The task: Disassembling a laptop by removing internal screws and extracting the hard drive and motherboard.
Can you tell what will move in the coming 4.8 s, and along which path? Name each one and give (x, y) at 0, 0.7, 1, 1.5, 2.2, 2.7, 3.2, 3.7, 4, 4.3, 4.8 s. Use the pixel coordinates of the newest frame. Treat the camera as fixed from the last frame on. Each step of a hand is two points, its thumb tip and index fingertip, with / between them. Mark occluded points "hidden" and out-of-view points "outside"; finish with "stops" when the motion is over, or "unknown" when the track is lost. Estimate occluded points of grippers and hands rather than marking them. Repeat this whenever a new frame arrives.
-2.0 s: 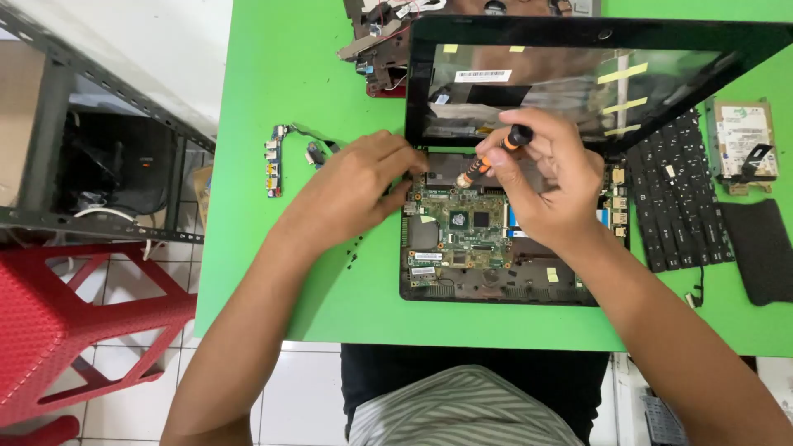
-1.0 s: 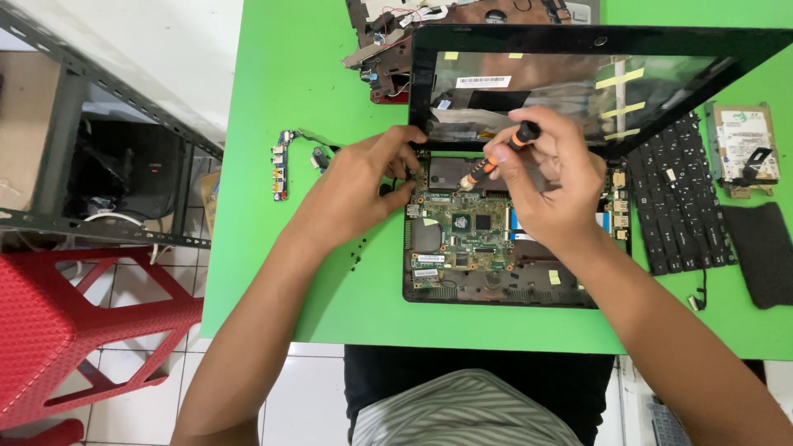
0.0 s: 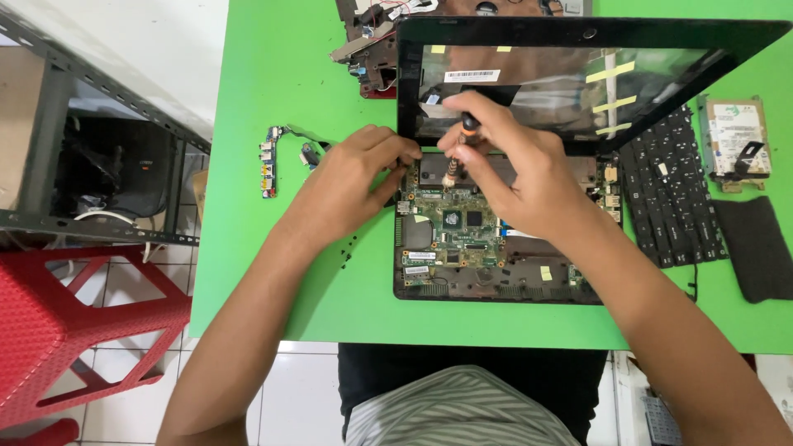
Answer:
orange and black screwdriver: (460, 151) (453, 159) (465, 155) (443, 157) (458, 158) (476, 148) (465, 148) (460, 150) (474, 145) (460, 150) (463, 144)
left hand: (398, 172)/(414, 159) (443, 193)/(468, 169) (459, 189)/(458, 172) (468, 192)/(447, 170) (462, 182)/(450, 176) (459, 185)/(467, 165) (453, 181)/(469, 150) (463, 186)/(457, 169) (462, 183)/(470, 161) (454, 190)/(456, 170) (458, 182)/(450, 164)
right hand: (460, 147)/(447, 103) (447, 153)/(434, 130) (468, 154)/(448, 127) (437, 162)/(429, 129) (460, 150)/(452, 128) (467, 156)/(470, 116) (475, 139)/(451, 117) (454, 144)/(438, 112) (464, 150)/(463, 119) (455, 153)/(445, 130) (447, 161)/(460, 133)

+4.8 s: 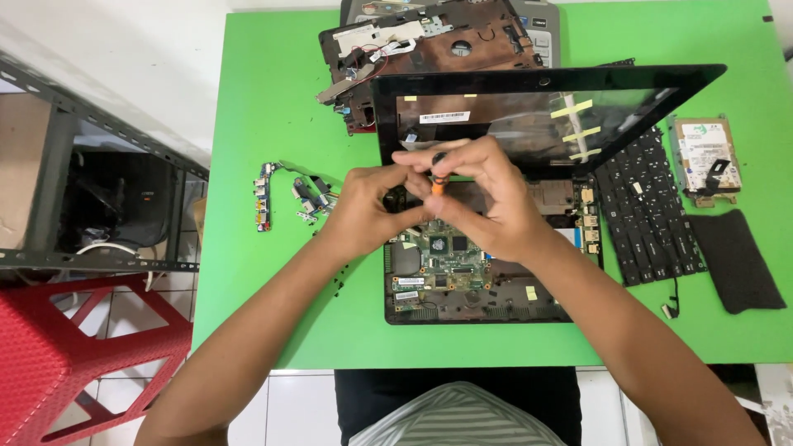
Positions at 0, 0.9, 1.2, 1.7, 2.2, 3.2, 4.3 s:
orange and black screwdriver: (437, 183) (451, 187) (450, 184) (478, 168) (524, 162) (525, 161) (533, 160)
left hand: (441, 212)/(432, 195) (443, 211)/(446, 191) (440, 216)/(436, 195) (435, 220)/(435, 212) (353, 247)/(362, 243) (443, 306)/(450, 255) (453, 281)/(436, 255)
right hand: (423, 199)/(434, 174) (453, 180)/(445, 150) (448, 181)/(442, 145) (496, 160)/(511, 117) (555, 136)/(578, 107) (556, 134)/(567, 111) (562, 135)/(578, 111)

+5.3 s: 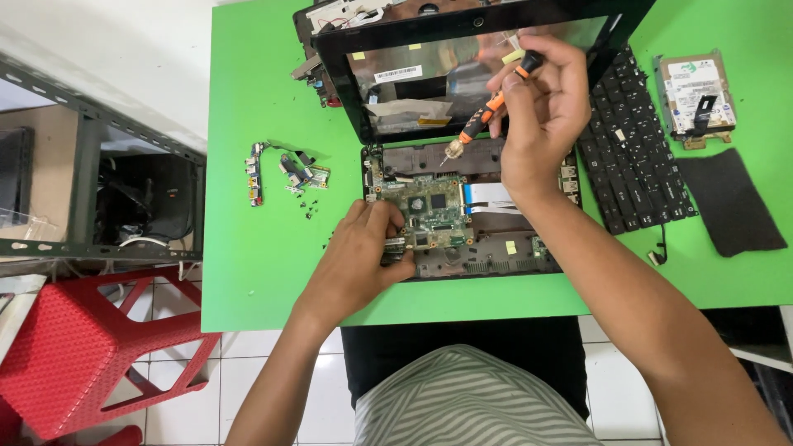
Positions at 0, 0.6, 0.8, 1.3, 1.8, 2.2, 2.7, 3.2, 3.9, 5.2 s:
orange and black screwdriver: (491, 107) (599, 89) (694, 140) (640, 176) (609, 140) stops
green motherboard with ribbon cables: (426, 213) (425, 202) (423, 200) (385, 185) (366, 182) (361, 179) (361, 179) (364, 184) (371, 184) (372, 184)
hard drive with white label: (695, 95) (695, 95) (695, 95) (695, 95) (695, 95) (695, 95) (695, 95) (696, 103) (503, 216) (503, 202)
left hand: (408, 257)/(397, 233) (411, 248)/(396, 223) (407, 244)/(392, 222) (367, 238)/(368, 221) (357, 235)/(364, 228) (356, 235)/(359, 226) (356, 234)/(361, 225) (356, 234)/(363, 226) (359, 233)/(364, 220) (359, 235)/(365, 227)
right hand: (515, 79)/(523, 49) (655, 46)/(678, 23) (753, 78)/(754, 66) (641, 129)/(630, 117) (633, 122)/(643, 83) (706, 183)/(706, 158) (742, 105)/(773, 82) (660, 94)/(714, 42) (505, 252)/(479, 186) (500, 240)/(493, 174)

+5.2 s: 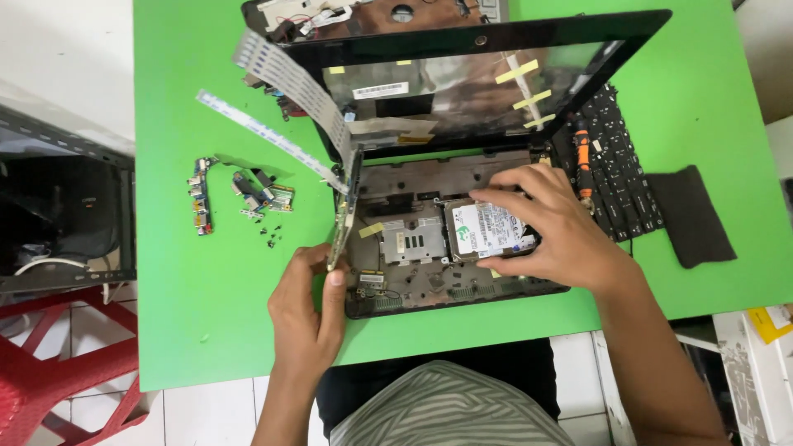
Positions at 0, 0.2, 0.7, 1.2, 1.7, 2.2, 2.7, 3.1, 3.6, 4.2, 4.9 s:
hard drive with white label: (488, 228) (492, 228) (498, 223) (498, 215) (500, 223) (501, 222) (489, 244) (510, 225) (507, 225) (500, 229) (497, 229)
right hand: (481, 263)/(474, 195) (480, 258)/(476, 193) (500, 261)/(494, 192) (503, 255)/(488, 185) (509, 257)/(533, 150) (507, 254)/(523, 176) (498, 275)/(511, 197) (529, 258)/(528, 156) (528, 262)/(512, 193) (520, 268)/(509, 202) (516, 264)/(510, 210)

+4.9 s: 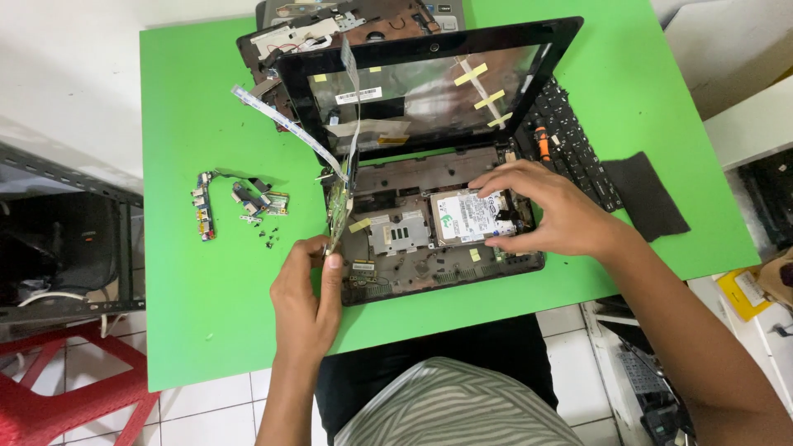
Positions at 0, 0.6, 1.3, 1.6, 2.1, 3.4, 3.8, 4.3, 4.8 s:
green motherboard with ribbon cables: (342, 201) (347, 198) (296, 205) (273, 219) (297, 220) (295, 218) (298, 216) (296, 215) (290, 217)
hard drive with white label: (472, 216) (473, 218) (469, 221) (467, 223) (473, 222) (466, 211) (465, 212) (465, 214) (475, 193)
left hand: (328, 256)/(332, 247) (334, 258)/(334, 247) (304, 260)/(268, 237) (291, 274)/(234, 265) (307, 268)/(268, 255) stops
right hand: (492, 246)/(481, 197) (488, 250)/(478, 198) (480, 249)/(463, 188) (467, 262)/(455, 188) (458, 257)/(447, 186) (462, 244)/(461, 200) (458, 245)/(460, 200) (458, 244)/(461, 203) (471, 228)/(466, 127)

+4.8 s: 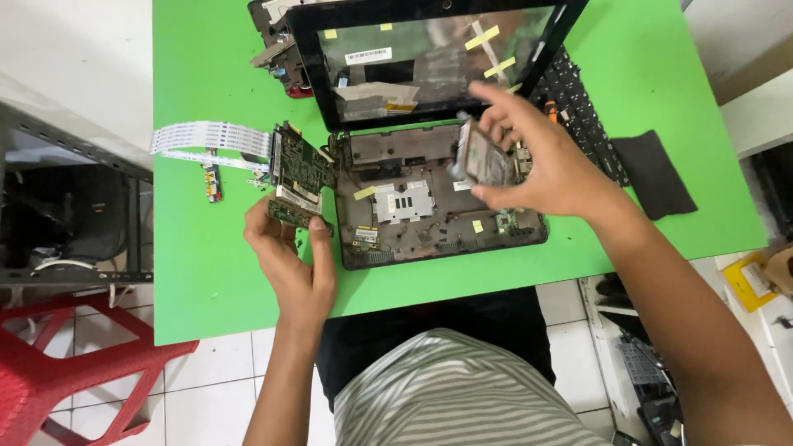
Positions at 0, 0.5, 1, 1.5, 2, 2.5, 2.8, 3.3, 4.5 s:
hard drive with white label: (484, 159) (501, 167) (503, 169) (499, 180) (498, 179) (471, 185) stops
right hand: (479, 195)/(478, 90) (496, 151)/(525, 131) (511, 164)/(555, 136) (525, 209)/(472, 171) (516, 219)/(471, 156) (465, 218)/(451, 160) (457, 214)/(449, 159) (457, 215)/(449, 164) (482, 212)/(475, 158)

